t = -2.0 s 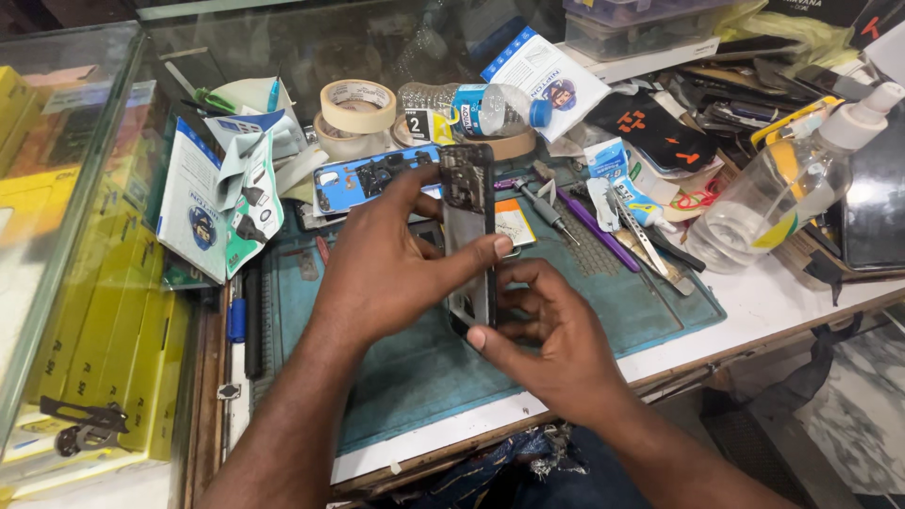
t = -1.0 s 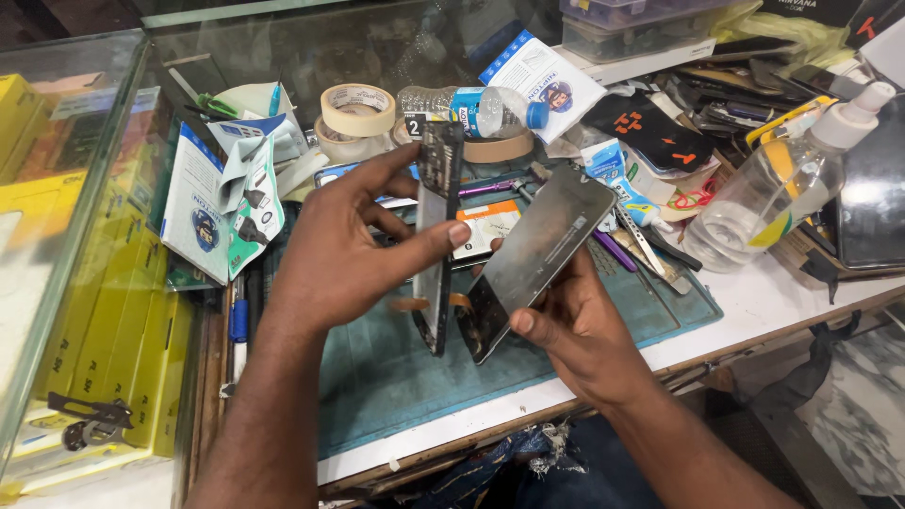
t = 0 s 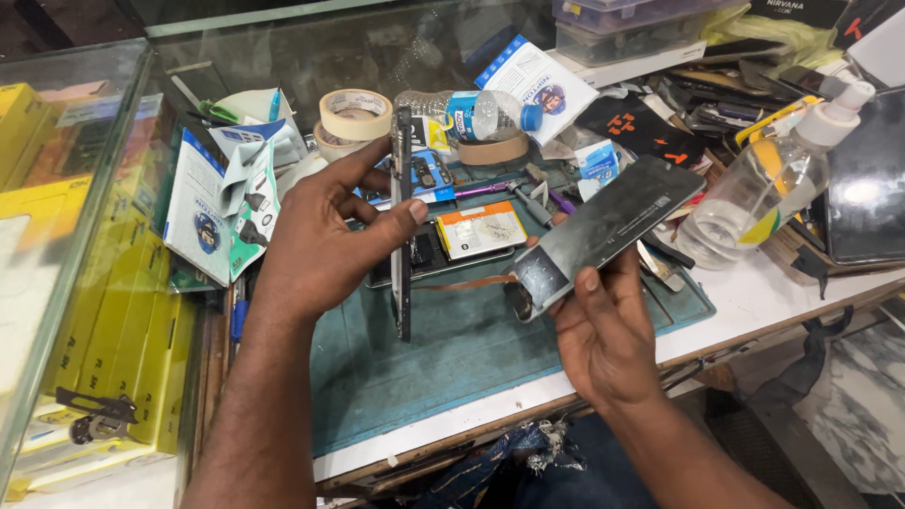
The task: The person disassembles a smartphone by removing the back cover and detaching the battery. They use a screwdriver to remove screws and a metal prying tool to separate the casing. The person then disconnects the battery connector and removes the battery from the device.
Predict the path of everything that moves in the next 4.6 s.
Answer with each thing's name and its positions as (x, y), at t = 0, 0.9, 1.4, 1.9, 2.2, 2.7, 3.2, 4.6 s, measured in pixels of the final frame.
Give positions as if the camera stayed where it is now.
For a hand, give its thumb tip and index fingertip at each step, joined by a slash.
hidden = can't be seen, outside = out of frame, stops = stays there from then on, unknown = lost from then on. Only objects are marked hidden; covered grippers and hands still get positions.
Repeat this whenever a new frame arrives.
phone chassis with exposed circuit board: (402, 229) (460, 333) stops
phone display panel with flex cable: (605, 236) (597, 199) (466, 153) (436, 183) (434, 181) (439, 198) (433, 179) (429, 209)
left hand: (418, 218)/(391, 145) (467, 378)/(496, 275) (468, 317)/(460, 267) (423, 196)/(417, 216) (417, 198)/(419, 210) (392, 186)/(389, 183) (379, 186)/(365, 179) (355, 179)/(356, 216)
right hand: (583, 271)/(594, 212) (671, 201)/(571, 185) (526, 137)/(472, 158) (485, 172)/(458, 206) (483, 187)/(462, 215) (485, 183)/(478, 206) (506, 155)/(476, 148) (483, 238)/(469, 182)

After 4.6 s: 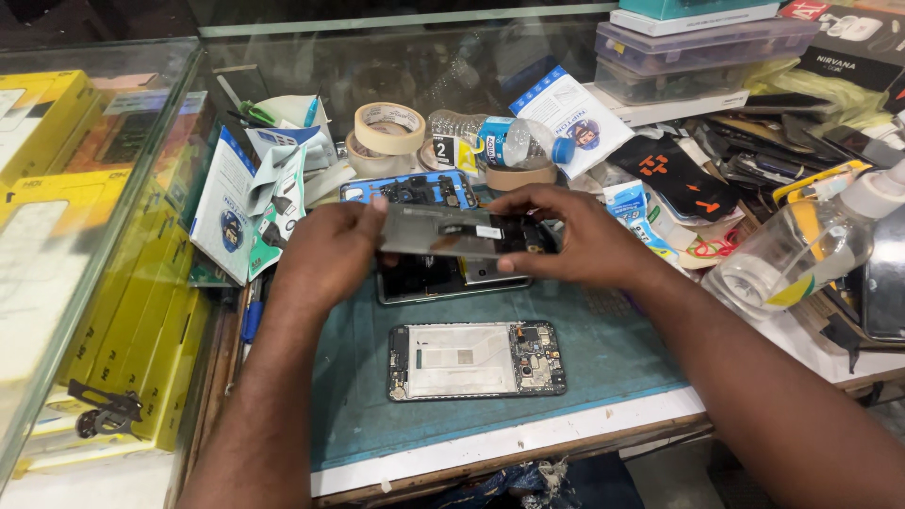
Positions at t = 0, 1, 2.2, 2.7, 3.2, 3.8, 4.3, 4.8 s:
phone chassis with exposed circuit board: (477, 361) (477, 361) (477, 361) (477, 361) (477, 361) (497, 368) (489, 367) (485, 368)
phone display panel with flex cable: (455, 233) (472, 190) (453, 259) (454, 265) (479, 260) stops
left hand: (385, 196)/(380, 231) (391, 186)/(406, 177) (402, 260)/(367, 245) (401, 260)/(372, 248) (494, 320)/(484, 283) (501, 411)/(517, 322) (497, 412)/(502, 321) (499, 418)/(507, 312)
right hand: (507, 271)/(499, 211) (550, 172)/(493, 205) (493, 298)/(477, 230) (494, 303)/(478, 235) (577, 171)/(580, 171) (630, 242)/(630, 234) (584, 286)/(590, 275) (582, 288)/(590, 281)

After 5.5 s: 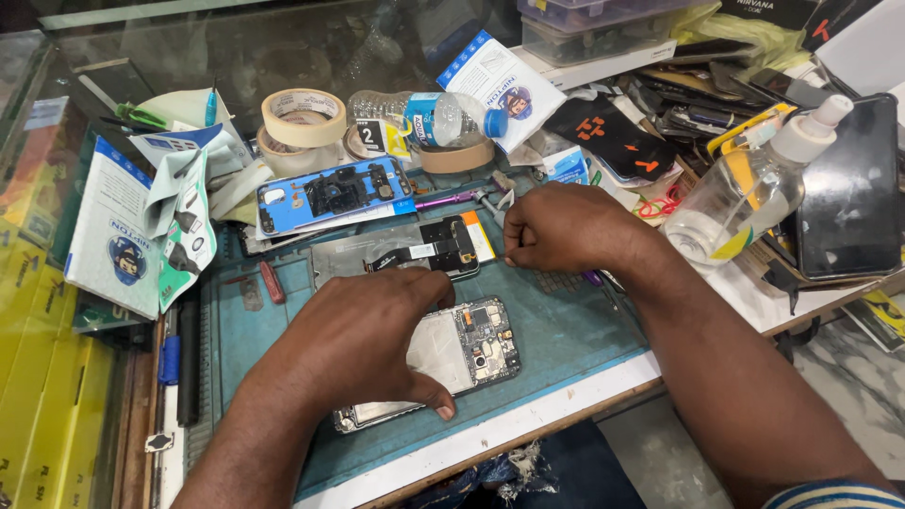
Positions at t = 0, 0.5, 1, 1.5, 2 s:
right hand: (515, 265)/(524, 257) (523, 274)/(525, 263) (530, 269)/(526, 262) (579, 217)/(580, 210) (586, 221)/(592, 211)

